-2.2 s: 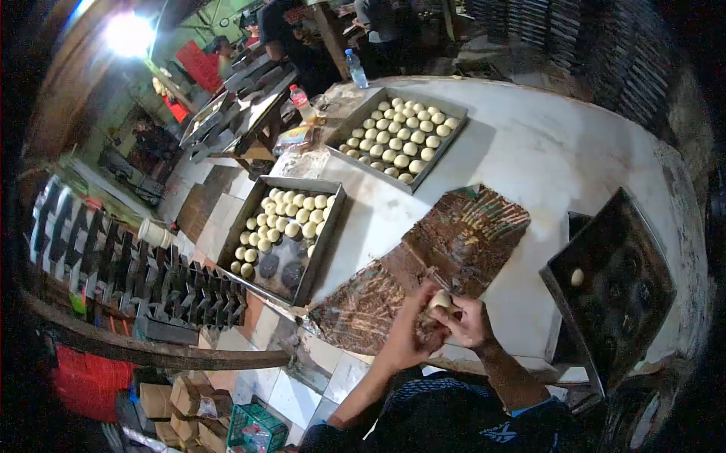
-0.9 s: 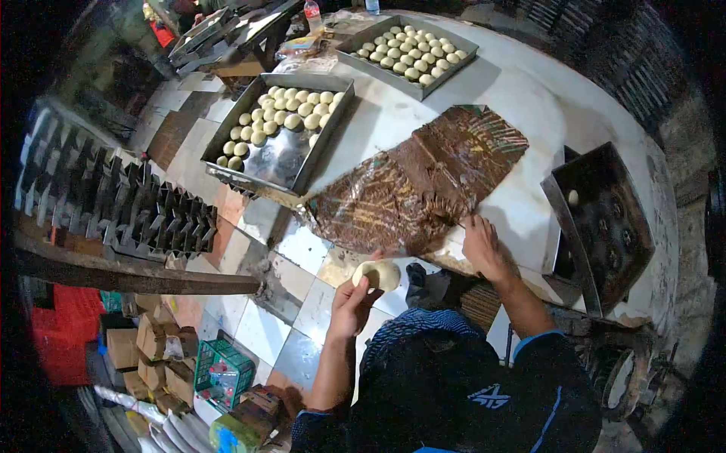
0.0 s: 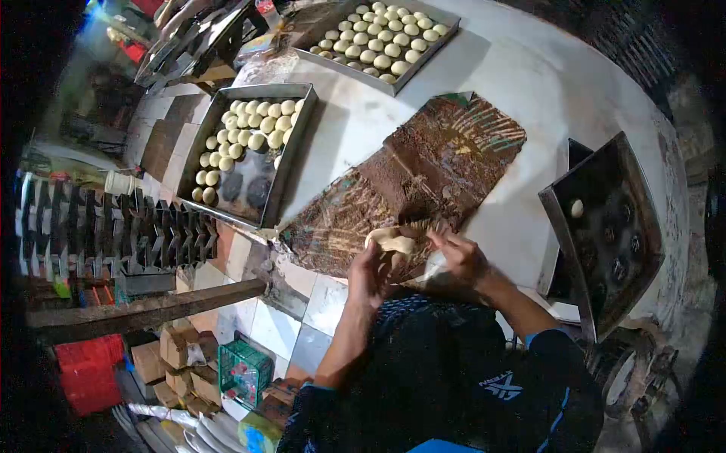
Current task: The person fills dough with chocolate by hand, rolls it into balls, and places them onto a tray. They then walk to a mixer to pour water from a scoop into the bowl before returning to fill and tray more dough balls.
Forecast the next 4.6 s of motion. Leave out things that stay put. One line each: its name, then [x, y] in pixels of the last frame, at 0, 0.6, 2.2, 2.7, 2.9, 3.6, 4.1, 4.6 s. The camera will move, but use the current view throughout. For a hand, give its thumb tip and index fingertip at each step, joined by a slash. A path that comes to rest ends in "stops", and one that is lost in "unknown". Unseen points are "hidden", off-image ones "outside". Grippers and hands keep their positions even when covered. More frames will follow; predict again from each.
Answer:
pale dough ball: [391, 240] [298, 343] hidden [585, 252] [592, 253] stops
pale dough ball: hidden hidden hidden hidden hidden [370, 166] [532, 284] [343, 351]
thin metal spoon: [429, 231] [461, 251] stops
left hand: [370, 238]/[385, 232] [315, 371]/[274, 327] [555, 298]/[558, 289] [510, 269]/[508, 255] [358, 217]/[355, 212] [364, 182]/[353, 156] [526, 287]/[523, 258] [349, 353]/[365, 341]
right hand: [438, 250]/[433, 233] [308, 362]/[302, 349] [590, 315]/[593, 304] [591, 264]/[592, 236] [623, 254]/[633, 235] [497, 243]/[496, 227] [540, 285]/[541, 255] [360, 335]/[355, 321]

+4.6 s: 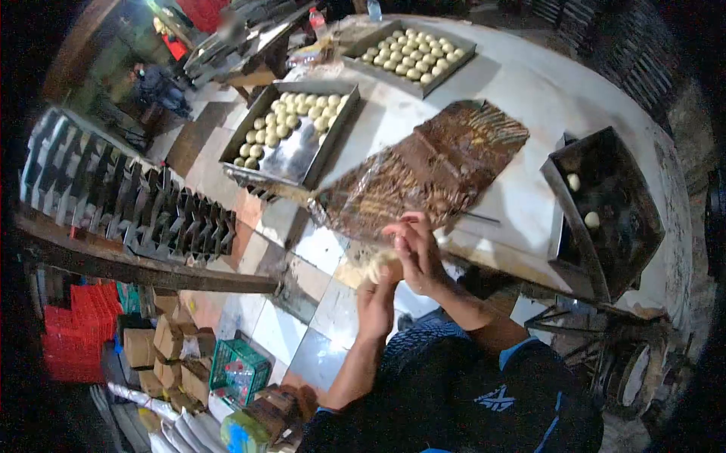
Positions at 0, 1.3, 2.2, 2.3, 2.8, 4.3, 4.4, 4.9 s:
pale dough ball: [378, 266] [390, 198] [355, 223] [331, 242] [316, 330] [621, 218] [619, 198] [610, 203]
thin metal spoon: [480, 216] [450, 204] [467, 228] stops
left hand: [384, 265]/[399, 259] [384, 196]/[387, 189] [374, 235]/[343, 214] [355, 261]/[316, 238] [337, 333]/[320, 318] [599, 250]/[600, 230] [578, 231]/[580, 208] [348, 149]/[345, 146]
right hand: [399, 237]/[394, 231] [460, 204]/[457, 203] [356, 238]/[366, 215] [335, 257]/[340, 238] [323, 337]/[322, 319] [627, 209]/[621, 209] [619, 198]/[618, 191] [620, 187]/[625, 181]

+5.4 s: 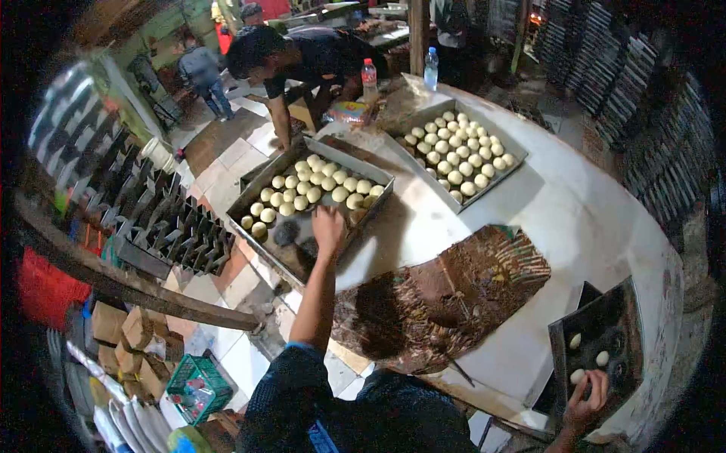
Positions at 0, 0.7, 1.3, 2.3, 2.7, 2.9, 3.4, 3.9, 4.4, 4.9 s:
pale dough ball: hidden [503, 381] [364, 426] [395, 341] [416, 340] [408, 345] [317, 449] outside [552, 442] [568, 421]
thin metal spoon: [459, 369] [459, 369] [459, 369] [451, 340] [458, 346] [460, 352] [468, 368] stops
left hand: [343, 206]/[339, 209] [512, 395]/[516, 374] [358, 430]/[372, 422] [388, 343]/[396, 336] [410, 338]/[419, 332] [394, 348]/[407, 338] outside/[314, 435] outside outside/[574, 422] [542, 436]/[548, 425]
right hand: [587, 372]/[588, 368] [521, 409]/[536, 386] [374, 427]/[373, 411] [463, 350]/[459, 346] [470, 363]/[468, 348] [449, 365]/[453, 352] outside outside outside/[577, 450] [575, 439]/[582, 429]

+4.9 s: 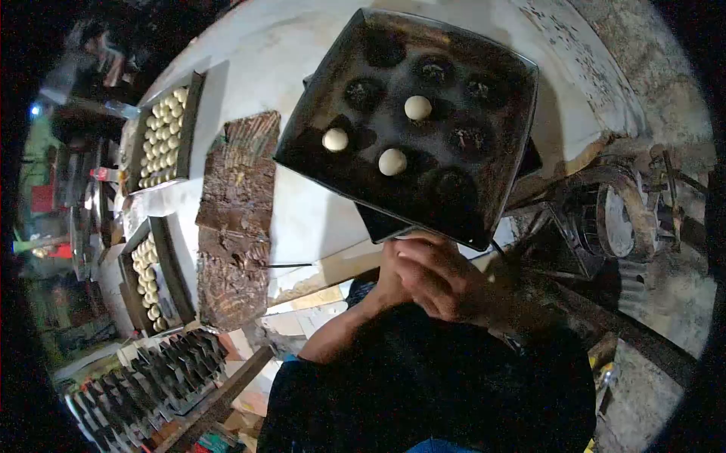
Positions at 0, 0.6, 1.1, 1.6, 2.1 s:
pale dough ball: [390, 248] [446, 182] stops
pale dough ball: hidden hidden hidden [210, 280] [236, 369]
left hand: [428, 261]/[422, 243] [225, 275]/[218, 269] [159, 249]/[165, 257] [224, 298]/[179, 269] [234, 377]/[214, 346]
right hand: [413, 275]/[403, 257] [439, 172]/[451, 135] [300, 230]/[311, 212] [214, 286]/[213, 270] [224, 360]/[215, 348]

